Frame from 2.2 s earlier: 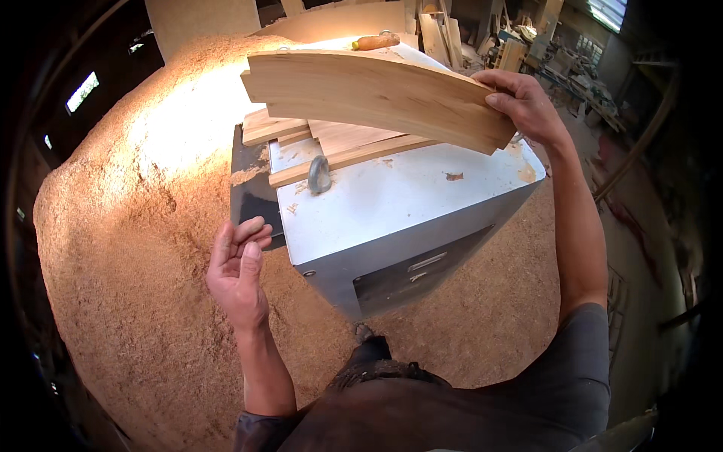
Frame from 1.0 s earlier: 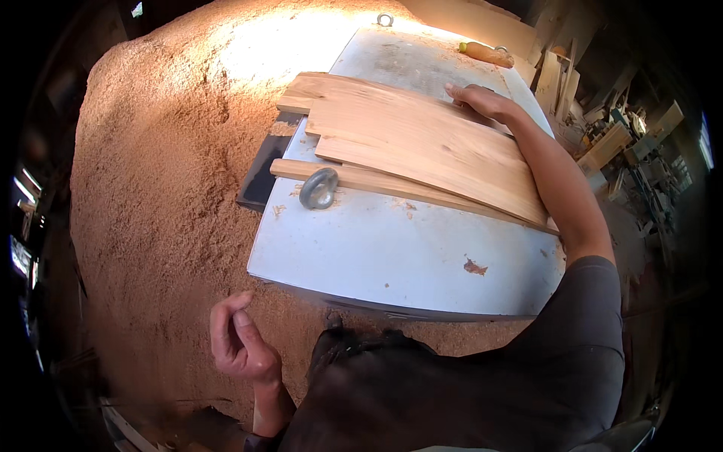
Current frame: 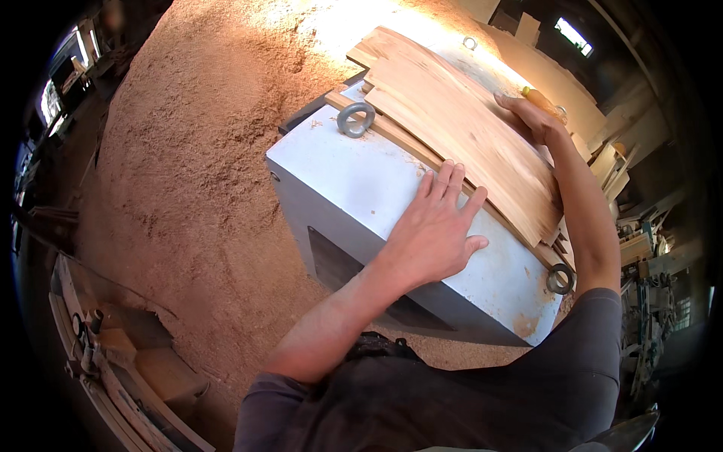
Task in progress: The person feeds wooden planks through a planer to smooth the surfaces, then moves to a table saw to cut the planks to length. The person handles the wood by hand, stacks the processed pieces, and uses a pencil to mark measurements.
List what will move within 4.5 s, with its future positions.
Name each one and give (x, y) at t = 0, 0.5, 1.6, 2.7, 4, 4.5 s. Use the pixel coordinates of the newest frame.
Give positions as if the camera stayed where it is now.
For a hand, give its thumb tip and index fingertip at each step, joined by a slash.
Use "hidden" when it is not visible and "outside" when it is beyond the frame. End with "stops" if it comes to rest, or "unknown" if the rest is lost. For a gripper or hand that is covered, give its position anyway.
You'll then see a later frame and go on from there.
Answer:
stack of wooden planks: (463, 130) (455, 141) (471, 214) outside outside outside
left hand: (482, 237)/(477, 185) (469, 226)/(468, 184) (375, 392)/(377, 386) outside outside outside
right hand: (492, 98)/(497, 110) (493, 171)/(491, 105) (483, 198)/(465, 131) outside outside outside

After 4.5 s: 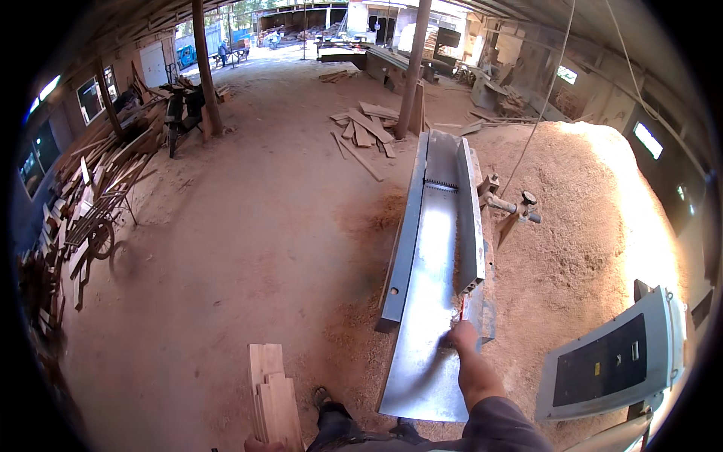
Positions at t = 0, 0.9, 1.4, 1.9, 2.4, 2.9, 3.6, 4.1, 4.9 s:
stack of wooden planks: (275, 407) (240, 418) (210, 365) (206, 318) (204, 268) (224, 170) (260, 119) (276, 102) (302, 82)
red pencil: (462, 308) (473, 284) (341, 204) (278, 167) (249, 150) (367, 166) (336, 100) (326, 104) (343, 72)
left hand: (280, 433)/(265, 431) (257, 451)/(242, 450) (214, 385)/(201, 382) (210, 343)/(197, 348) (213, 285)/(201, 293) (227, 176)/(217, 181) (262, 122)/(253, 123) (275, 104)/(268, 105) (299, 81)/(293, 82)
right hand: (453, 330)/(460, 329) (463, 277)/(456, 270) unknown

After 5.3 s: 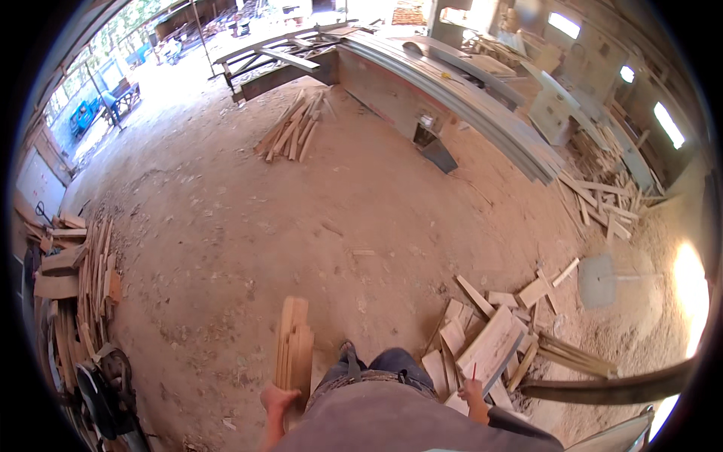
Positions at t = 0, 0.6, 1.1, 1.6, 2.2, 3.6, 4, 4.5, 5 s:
stack of wooden planks: (294, 359) (314, 178) (337, 116) (338, 50) (341, 23) (334, 36) stops
red pencil: (473, 373) (438, 232) (419, 145) (402, 86) (402, 54) (412, 65) (411, 60) (413, 58) (417, 57)
left hand: (300, 393)/(281, 388) (307, 200)/(290, 192) (334, 124)/(322, 123) (334, 52)/(332, 49) (337, 26)/(333, 23) (337, 37)/(336, 35) (337, 39)/(335, 36) (336, 37)/(332, 34) (341, 40)/(338, 36)
right hand: (463, 382)/(461, 385) (432, 236)/(434, 231) (425, 156)/(428, 153) (401, 84)/(400, 88) (398, 53)/(398, 56) (411, 65)/(413, 65) (411, 60)/(412, 60) stops

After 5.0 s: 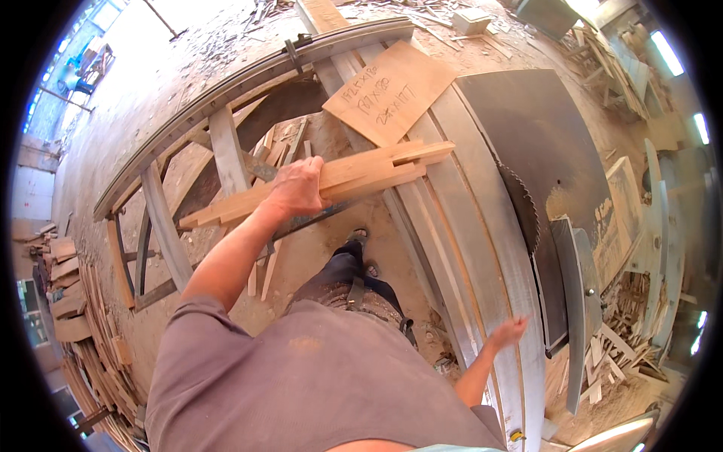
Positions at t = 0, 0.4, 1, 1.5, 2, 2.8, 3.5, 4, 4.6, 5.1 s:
stack of wooden planks: (322, 184) (336, 232) (320, 227) (332, 222) (342, 176) (344, 164) (302, 149) (202, 184) (195, 250) (197, 254)
red pencil: (520, 322) (428, 114) (379, 111) (425, 94) (580, 94) (506, 225) (460, 279) (469, 275) (490, 260) (487, 255)
plywood sheet with handwritten measurements: (390, 93) (390, 93) (408, 117) (459, 127) (531, 72) (593, 210) stops
left hand: (328, 199)/(317, 174) (348, 240)/(344, 221) (339, 230)/(338, 214) (335, 231)/(334, 211) (328, 203)/(317, 178) (332, 182)/(324, 157) (307, 161)/(293, 133) (209, 194)/(195, 171) (191, 263)/(181, 247) (197, 266)/(180, 232)
right hand: (518, 317)/(519, 315) (443, 135)/(426, 117) (396, 107)/(385, 108) (448, 93)/(437, 95) (595, 105)/(590, 85) (507, 218)/(512, 203) (466, 274)/(467, 263) (471, 270)/(478, 264) (492, 261)/(495, 260) (490, 257)/(491, 256)

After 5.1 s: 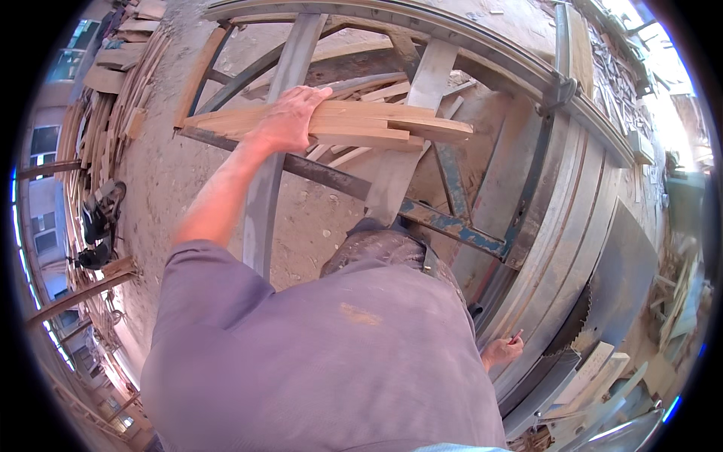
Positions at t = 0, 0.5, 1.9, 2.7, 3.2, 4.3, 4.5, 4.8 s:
red pencil: (515, 337) (514, 335) (415, 435) stops
metal rip fence: (544, 392) (544, 392) (544, 392) (489, 416) (490, 419) (478, 389) (476, 383) (470, 379)
dark metal wrench: hidden hidden hidden hidden hidden (445, 436) (464, 423) (480, 419)
sliding saw table with crosscut frame: (554, 243) (542, 254) (419, 385) stops
left hand: (313, 135)/(330, 90) (415, 228)/(432, 213) (458, 344)/(475, 340) (525, 409)/(526, 402) (527, 417)/(527, 413) (505, 434)/(514, 431) (506, 432)/(514, 428) (508, 429)/(514, 426)
right hand: (514, 338)/(514, 338) (514, 334)/(517, 332) (413, 442)/(420, 444) outside outside (432, 444)/(437, 440) (444, 431)/(449, 429) (466, 421)/(467, 421)

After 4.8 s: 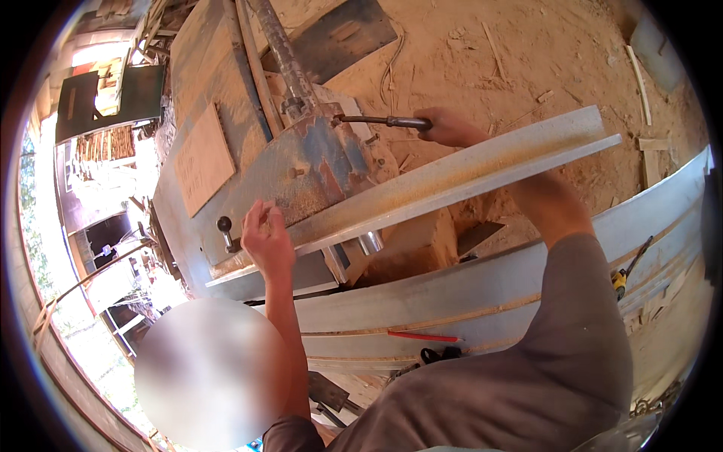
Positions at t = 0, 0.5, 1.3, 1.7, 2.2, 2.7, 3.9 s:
metal rip fence: (373, 208) (375, 215) (303, 238) (263, 265) (265, 243) (283, 207) (349, 199)
dark metal wrench: (390, 121) (375, 116) (450, 182) (514, 158) (470, 43) (432, 35) (526, 296)
left hand: (273, 211)/(264, 202) (272, 212)/(263, 203) (281, 200)/(278, 192) (260, 226)/(253, 221) (216, 243)/(210, 239) (206, 237)/(204, 228) (427, 285)/(431, 277)
right hand: (420, 135)/(421, 129) (396, 119)/(389, 116) (464, 165)/(458, 153) (511, 187)/(517, 180) (487, 86)/(491, 67) (451, 66)/(456, 58) (558, 289)/(547, 285)

